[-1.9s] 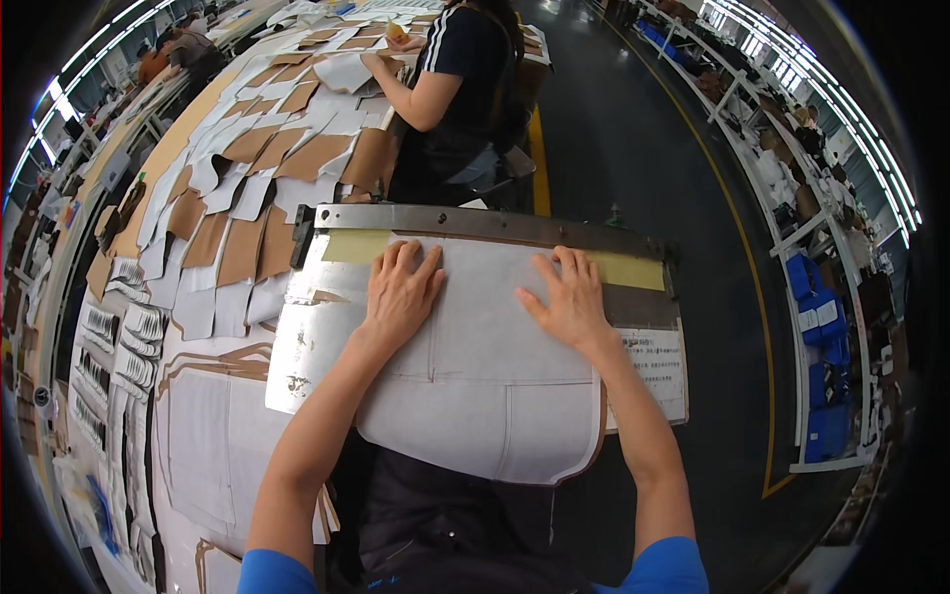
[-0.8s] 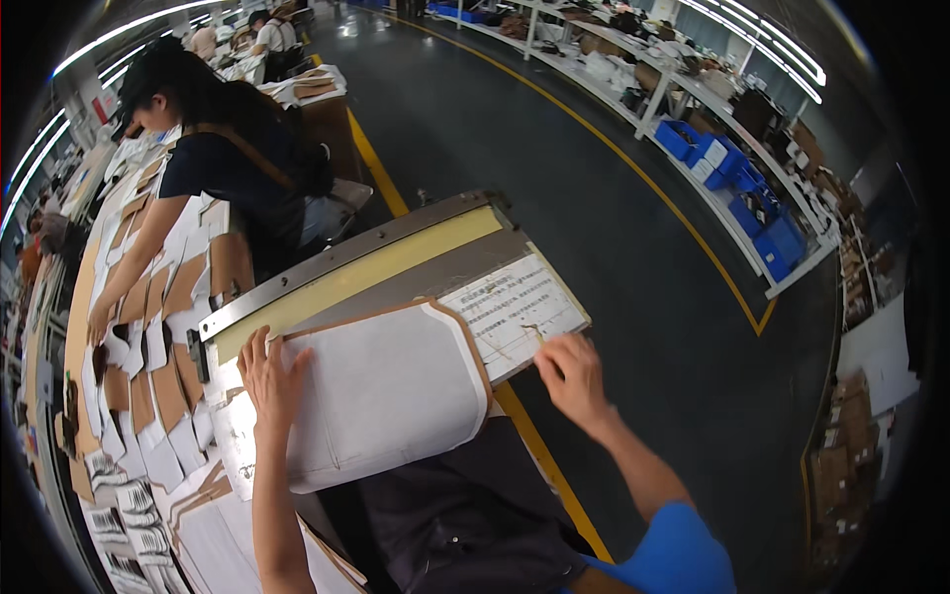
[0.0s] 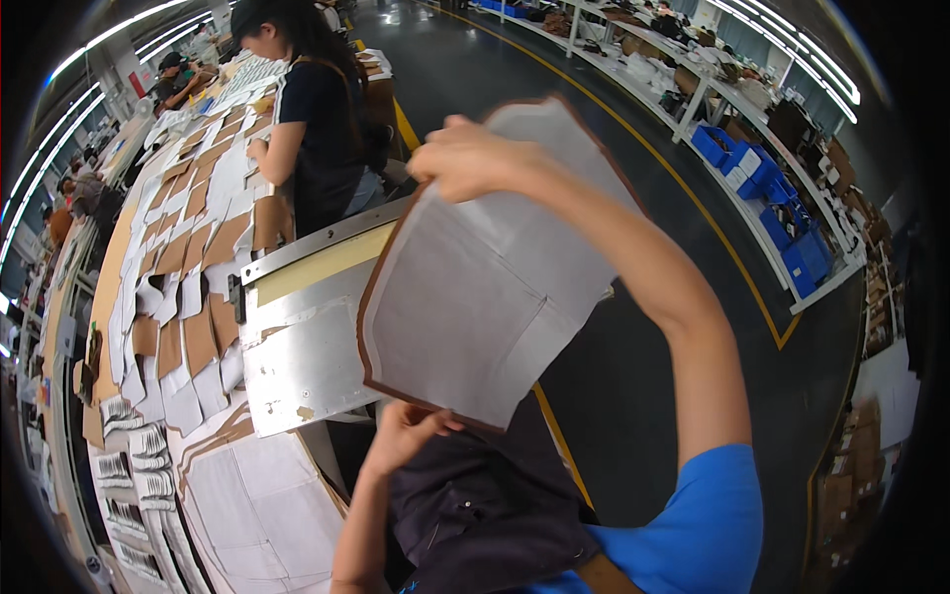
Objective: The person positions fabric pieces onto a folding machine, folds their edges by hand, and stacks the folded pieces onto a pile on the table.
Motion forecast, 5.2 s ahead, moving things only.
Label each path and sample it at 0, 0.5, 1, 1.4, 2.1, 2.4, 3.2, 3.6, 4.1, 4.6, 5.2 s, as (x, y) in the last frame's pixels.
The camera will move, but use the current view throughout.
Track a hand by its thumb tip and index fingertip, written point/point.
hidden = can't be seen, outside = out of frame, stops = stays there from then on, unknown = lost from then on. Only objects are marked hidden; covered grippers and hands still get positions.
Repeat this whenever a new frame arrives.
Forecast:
white fabric panel with brown edges: (487, 275) (416, 321) (419, 328) stops
left hand: (447, 409)/(451, 405) (460, 466)/(471, 475) (377, 276)/(360, 253) (368, 268)/(354, 246) (364, 256)/(362, 234) (360, 259)/(359, 237) (370, 262)/(352, 246) (373, 262)/(349, 247) (382, 265)/(356, 244) (374, 271)/(359, 251) (372, 272)/(359, 253)
right hand: (454, 191)/(445, 192) (388, 273)/(379, 252) (405, 275)/(401, 242) (393, 262)/(391, 233) (374, 253)/(371, 231) (401, 258)/(397, 231) (422, 254)/(419, 223) (416, 260)/(419, 225) (413, 260)/(412, 226) stops

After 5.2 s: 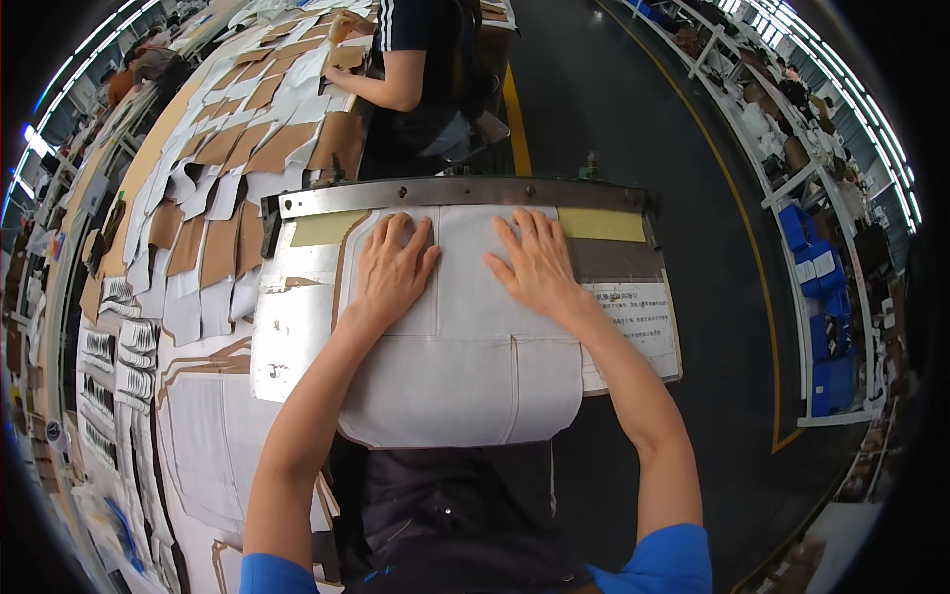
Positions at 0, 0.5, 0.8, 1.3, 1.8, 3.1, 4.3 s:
white fabric panel with brown edges: (462, 334) (440, 352) (438, 346) (441, 352) stops
left hand: (435, 251)/(426, 222) (420, 315)/(420, 283) (375, 289)/(378, 255) (375, 288)/(395, 255) (391, 290)/(400, 256) (408, 299)/(429, 265) (451, 313)/(476, 274)
right hand: (489, 260)/(500, 222) (477, 312)/(484, 284) (414, 260)/(410, 246) (442, 277)/(426, 261) (443, 279)/(433, 267) (481, 286)/(473, 275) (527, 306)/(525, 301)

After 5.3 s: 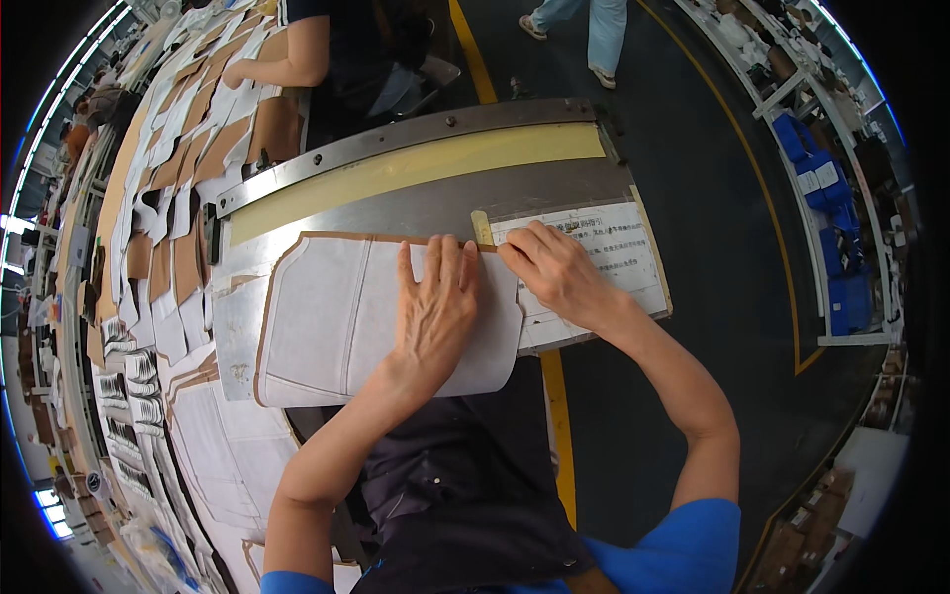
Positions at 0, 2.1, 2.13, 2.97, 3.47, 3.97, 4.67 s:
white fabric panel with brown edges: (389, 319) (273, 582) (277, 588) (254, 562) stops
white fabric panel with brown edges: (235, 445) (235, 445) (235, 445) (246, 454) (147, 459) (393, 297) (416, 286)
left hand: (453, 287)/(471, 240) outside outside (241, 500)/(250, 496) (66, 455)/(73, 430) (146, 300)/(174, 273) (341, 239)/(325, 205)
right hand: (521, 263)/(515, 254) (290, 500)/(294, 489) (289, 517)/(292, 506) (363, 455)/(363, 454) (322, 485)/(321, 483) (512, 377)/(518, 304) (553, 298)/(553, 287)

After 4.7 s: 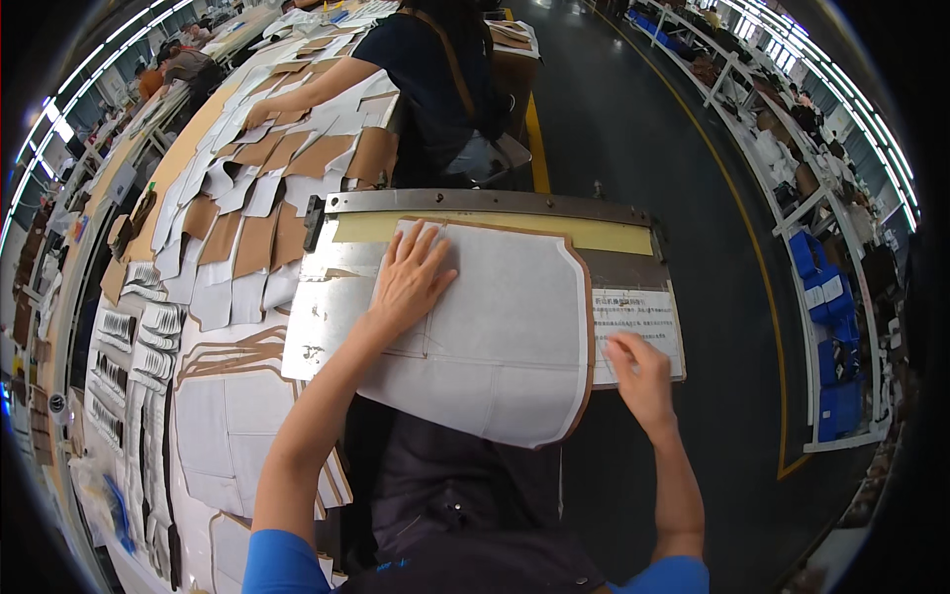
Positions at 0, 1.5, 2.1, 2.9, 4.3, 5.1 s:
white fabric panel with brown edges: (482, 330) (477, 334) (478, 331) (474, 338) (470, 348) (484, 332)
left hand: (445, 270)/(441, 237) (441, 239)/(432, 213) (435, 242)/(429, 220) (431, 253)/(431, 233) (454, 289)/(449, 270) (495, 468)/(503, 467)
right hand: (606, 351)/(606, 343) (488, 249)/(499, 217) (508, 255)/(514, 228) (511, 271)/(519, 243) (554, 416)/(558, 410) (413, 298)/(402, 268)

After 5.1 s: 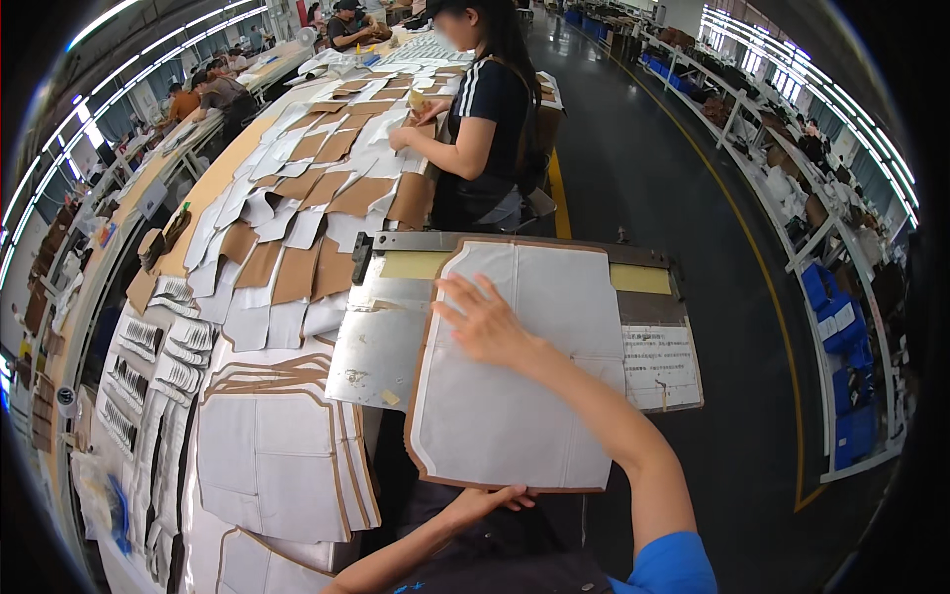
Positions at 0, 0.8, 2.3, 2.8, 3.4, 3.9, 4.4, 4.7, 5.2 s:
white fabric panel with brown edges: (520, 364) (522, 363) (523, 366) (518, 362) (517, 364) (518, 367) (517, 364) (495, 380) (489, 374)
left hand: (525, 493)/(532, 493) (509, 301)/(502, 272) (499, 274)/(498, 254) (500, 281)/(489, 256) (514, 289)/(501, 261) (504, 296)/(498, 273) (503, 291)/(498, 271) (484, 334)/(491, 311) (458, 314)/(470, 284)
right hand: (454, 331)/(445, 303) (534, 311)/(541, 279) (554, 296)/(560, 269) (556, 296)/(562, 265) (552, 298)/(559, 268) (547, 305)/(558, 276) (548, 302)/(561, 273) (546, 360)/(562, 332) (489, 303)/(487, 296)

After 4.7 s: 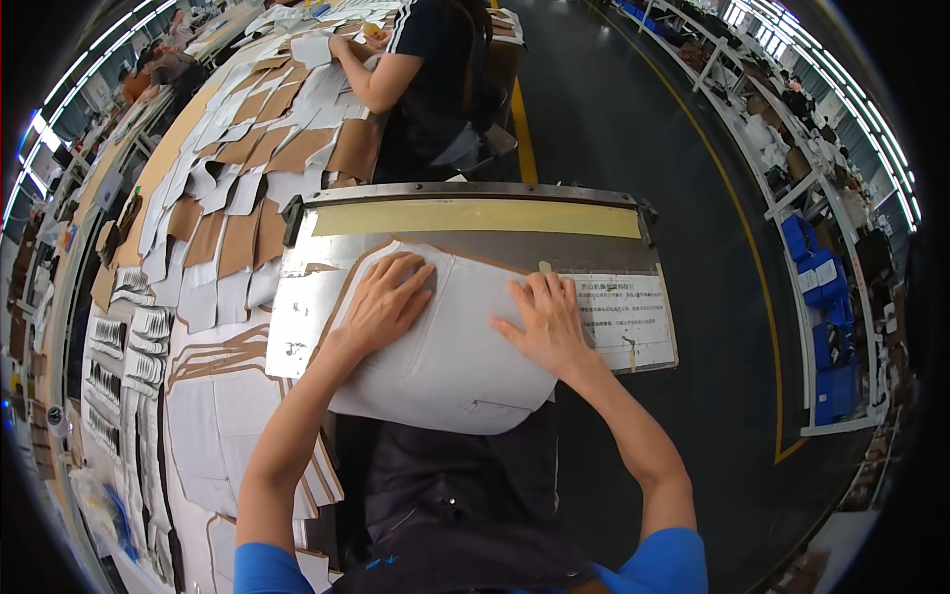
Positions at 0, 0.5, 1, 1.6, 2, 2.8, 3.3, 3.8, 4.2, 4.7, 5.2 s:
white fabric panel with brown edges: (442, 339) (435, 331) (431, 332) (429, 333) (436, 334) (413, 337) (434, 364) (243, 593) outside stops
white fabric panel with brown edges: (226, 438) (226, 438) (226, 438) (226, 438) (226, 438) (226, 438) (226, 438) (226, 438) (226, 438) (229, 453) (272, 363)
left hand: (425, 291)/(430, 264) (396, 269)/(406, 235) (408, 269)/(412, 243) (407, 281)/(424, 245) (411, 283)/(434, 247) (381, 397)/(371, 382) (360, 443)/(359, 441) outside (243, 579)/(238, 572) (309, 535)/(318, 518) (203, 400)/(206, 383)
right hand: (496, 315)/(512, 283) (430, 254)/(427, 247) (445, 261)/(430, 250) (452, 260)/(442, 249) (479, 276)/(468, 259) (484, 287)/(503, 255) (534, 246)/(537, 242) (277, 522)/(277, 513) (308, 426)/(310, 413) (257, 408)/(276, 416) (409, 371)/(412, 395)

